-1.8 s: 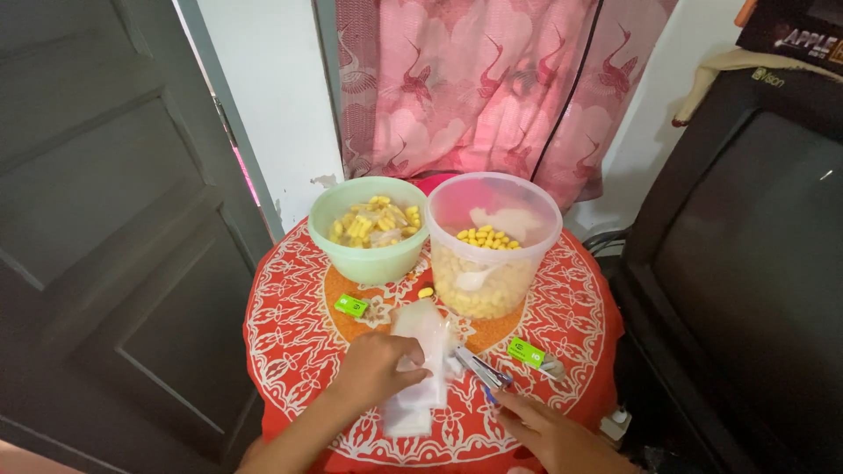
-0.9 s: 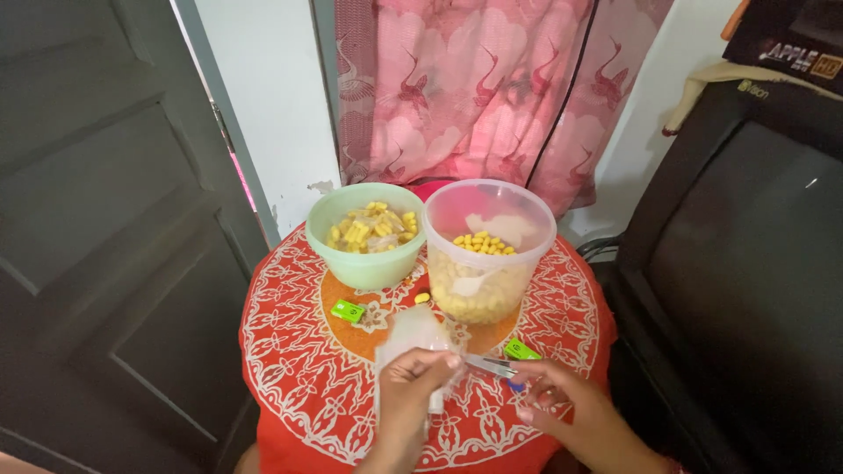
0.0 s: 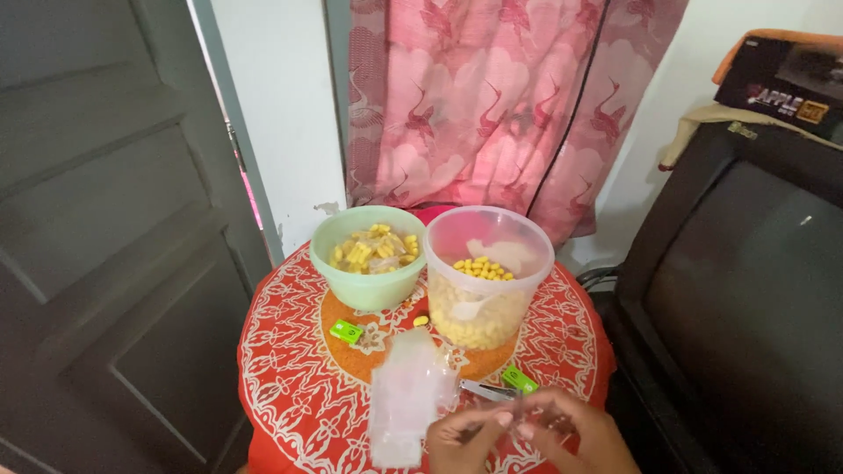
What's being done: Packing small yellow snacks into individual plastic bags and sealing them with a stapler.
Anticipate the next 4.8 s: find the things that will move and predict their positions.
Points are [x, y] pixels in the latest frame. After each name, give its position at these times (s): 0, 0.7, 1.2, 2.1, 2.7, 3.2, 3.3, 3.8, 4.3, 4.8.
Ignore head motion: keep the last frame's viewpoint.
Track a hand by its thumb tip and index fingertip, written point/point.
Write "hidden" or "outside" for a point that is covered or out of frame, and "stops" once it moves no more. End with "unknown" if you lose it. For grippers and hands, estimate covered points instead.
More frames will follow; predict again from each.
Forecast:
small clear plastic bag: [514, 413] [510, 420] [527, 416] [541, 406] [554, 416] [533, 442] [534, 445] [526, 437] stops
left hand: [504, 422]/[505, 414] [501, 433]/[499, 421] [527, 453]/[509, 393] [526, 436]/[495, 369] [541, 459]/[505, 374] [516, 451]/[521, 412] [510, 456]/[517, 418] [502, 437]/[502, 406] [507, 443]/[504, 411] [506, 451]/[508, 411]
right hand: [529, 435]/[524, 417] outside/[526, 421] [544, 433]/[510, 421] [558, 418]/[546, 400] [549, 432]/[543, 414] [542, 466]/[527, 437] [539, 465]/[525, 437] [533, 455]/[525, 434] stops

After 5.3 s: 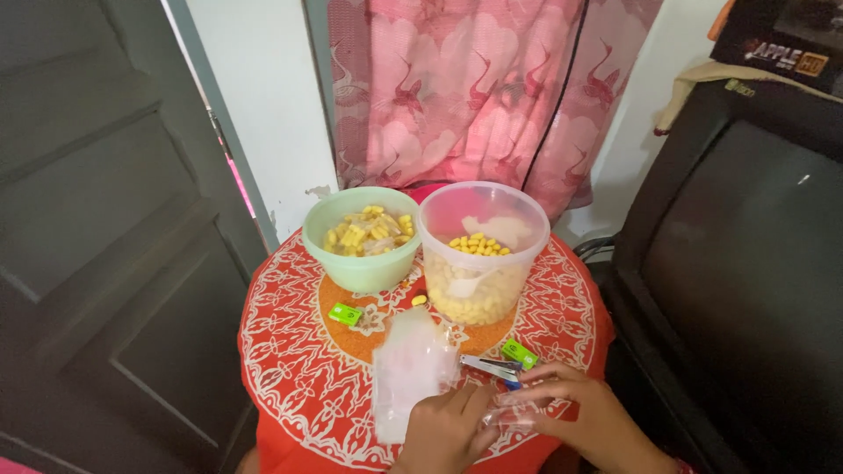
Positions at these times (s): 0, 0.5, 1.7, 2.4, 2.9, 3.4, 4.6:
small clear plastic bag: [511, 415] [439, 384] [429, 378] [430, 374] [431, 375] [431, 371] [424, 382]
left hand: [491, 423]/[489, 387] [447, 404]/[438, 373] [424, 401]/[421, 385] [425, 397]/[422, 383] [426, 403]/[423, 392] [432, 400]/[426, 390] [424, 407]/[421, 394]
right hand: [524, 423]/[507, 404] [555, 397]/[542, 393] [575, 410]/[559, 409] [589, 432]/[568, 419] [620, 431]/[591, 413] [493, 232]/[482, 222] [491, 259]/[485, 256]

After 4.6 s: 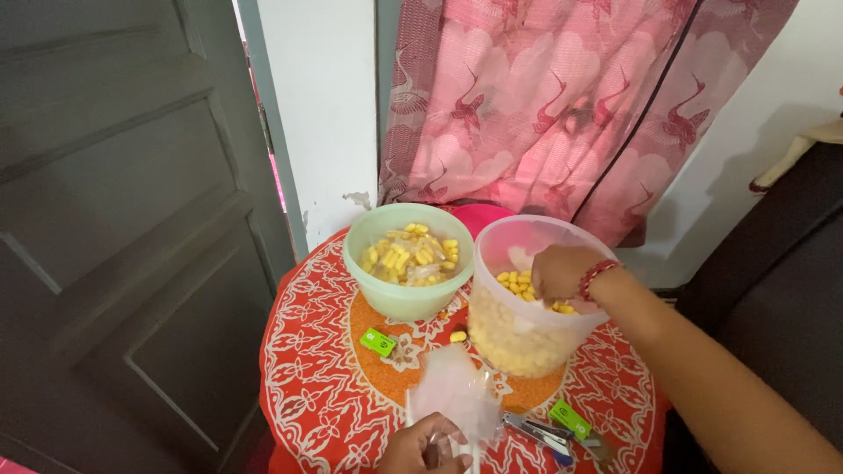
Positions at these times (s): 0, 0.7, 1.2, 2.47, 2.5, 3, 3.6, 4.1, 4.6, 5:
small clear plastic bag: [464, 432] [460, 436] [459, 429] [460, 419] [460, 419] [452, 417] [442, 415] [430, 397] stops
white plastic spoon: [527, 324] [530, 329] [546, 295] [522, 383] [518, 382] [502, 387] [492, 377] [556, 262] [526, 318] [520, 316]
yellow snack piece: hidden hidden hidden [503, 384] [496, 384] [472, 394] [425, 431] [409, 406] stops
right hand: [552, 304]/[544, 299] [557, 308]/[545, 313] [572, 290]/[565, 297] [565, 374]/[553, 374] [559, 376]/[548, 375] [508, 424]/[505, 416] [528, 387]/[530, 377] [594, 252]/[583, 255] [555, 303]/[553, 310] [559, 307]/[543, 322]

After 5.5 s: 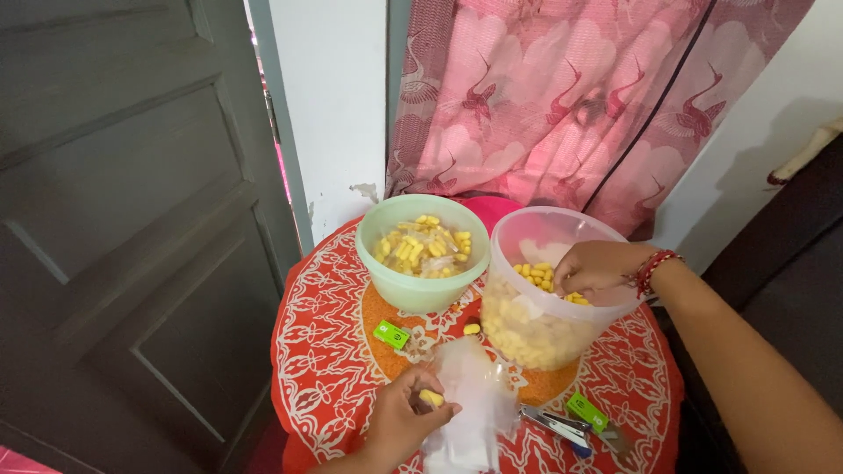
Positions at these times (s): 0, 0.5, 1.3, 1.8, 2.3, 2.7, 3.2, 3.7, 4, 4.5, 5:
small clear plastic bag: [450, 388] [452, 390] [453, 389] [452, 390] [453, 390] [453, 389] [453, 390] [451, 388] [453, 388] [474, 360] [497, 380]
white plastic spoon: [529, 307] [530, 305] [575, 276] [566, 289] [557, 303] [545, 308] [550, 315] [542, 305] [572, 282] [593, 283] [556, 337]
yellow snack piece: [431, 398] [432, 399] [433, 398] [433, 399] [433, 399] [433, 398] [433, 400] [433, 398] [434, 395] [460, 367] [487, 389]
yellow snack piece: hidden hidden hidden hidden hidden hidden hidden hidden [558, 286] [579, 284] [541, 344]
left hand: [453, 412]/[438, 398] [456, 414]/[440, 399] [456, 414]/[440, 401] [456, 414]/[441, 398] [456, 415]/[441, 397] [455, 415]/[441, 397] [456, 417]/[441, 400] [454, 414]/[437, 398] [455, 412]/[440, 395] [481, 383]/[469, 365] [513, 413]/[493, 389]
right hand: [564, 293]/[564, 300] [565, 287]/[566, 297] [607, 281]/[604, 266] [579, 300]/[579, 304] [576, 292]/[576, 301] [581, 289]/[581, 302] [578, 296]/[580, 301] [585, 288]/[576, 298] [613, 274]/[609, 285] [654, 274]/[646, 291] [601, 319]/[596, 326]

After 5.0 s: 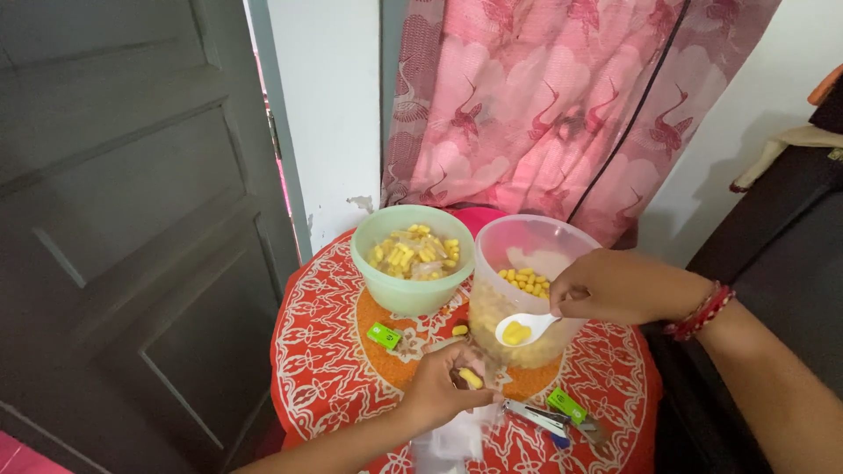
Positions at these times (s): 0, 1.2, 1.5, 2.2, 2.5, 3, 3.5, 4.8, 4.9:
small clear plastic bag: [479, 370] [438, 377] [437, 375] [440, 374] [446, 378] [440, 382] [438, 377] [444, 396] [445, 397]
white plastic spoon: [529, 327] [554, 323] [553, 327] [534, 296] [546, 286] [545, 281] [558, 268] [481, 364] [481, 367]
yellow snack piece: [470, 378] [418, 390] [416, 389] [416, 386] [421, 391] [419, 397] [418, 391] [425, 405] [425, 405]
yellow snack piece: [516, 333] [424, 380] [421, 379] [425, 375] [431, 381] [427, 386] [425, 384] [434, 400] [435, 401]
yellow snack piece: hidden hidden hidden [518, 308] [526, 295] [524, 283] [537, 268] [466, 372] [466, 381]
left hand: [494, 399]/[476, 378] [431, 403]/[431, 372] [430, 403]/[433, 377] [433, 402]/[434, 369] [440, 407]/[437, 392] [432, 410]/[436, 392] [434, 404]/[437, 395] [439, 427]/[443, 415] [441, 429]/[441, 421]
right hand: [568, 308]/[565, 316] [584, 296]/[576, 305] [578, 296]/[571, 306] [575, 281]/[566, 291] [587, 279]/[572, 288] [585, 274]/[576, 286] [599, 262]/[591, 277] [520, 341]/[513, 350] [517, 346]/[511, 353]

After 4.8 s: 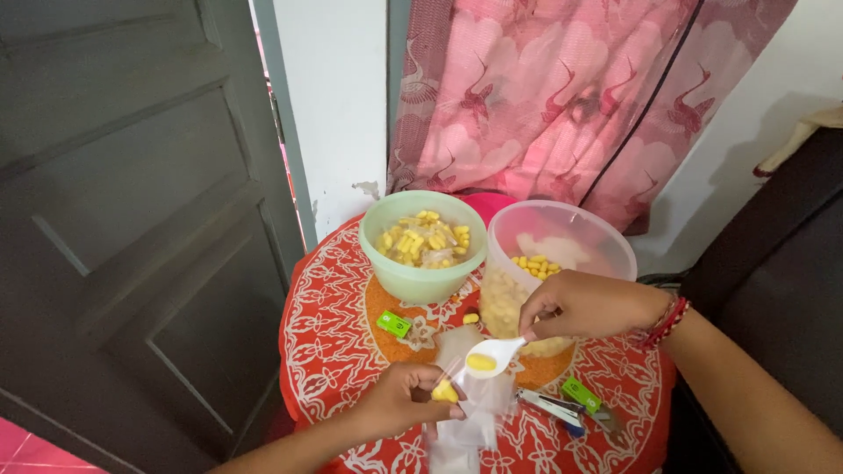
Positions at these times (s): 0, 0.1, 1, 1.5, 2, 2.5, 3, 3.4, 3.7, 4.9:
white plastic spoon: [497, 354] [497, 358] [484, 364] [494, 355] [485, 361] [480, 361] [497, 351] [489, 356] [493, 297] [496, 307]
yellow snack piece: [481, 362] [481, 372] [468, 393] [463, 389] [462, 389] [465, 387] [462, 382] [465, 384] [460, 377] [459, 387]
left hand: [453, 417]/[457, 405] [455, 420]/[455, 411] [453, 417]/[452, 407] [454, 413]/[451, 400] [452, 413]/[451, 401] [454, 411]/[452, 398] [453, 405]/[452, 393] [455, 405]/[453, 392] [452, 400]/[452, 389] [454, 412]/[453, 398]
right hand: [537, 331]/[530, 340] [535, 337]/[529, 343] [528, 344]/[504, 349] [535, 338]/[517, 342] [524, 340]/[508, 347] [516, 345]/[501, 349] [536, 333]/[519, 341] [529, 337]/[510, 344] [549, 303]/[532, 292] [487, 343]/[488, 340]

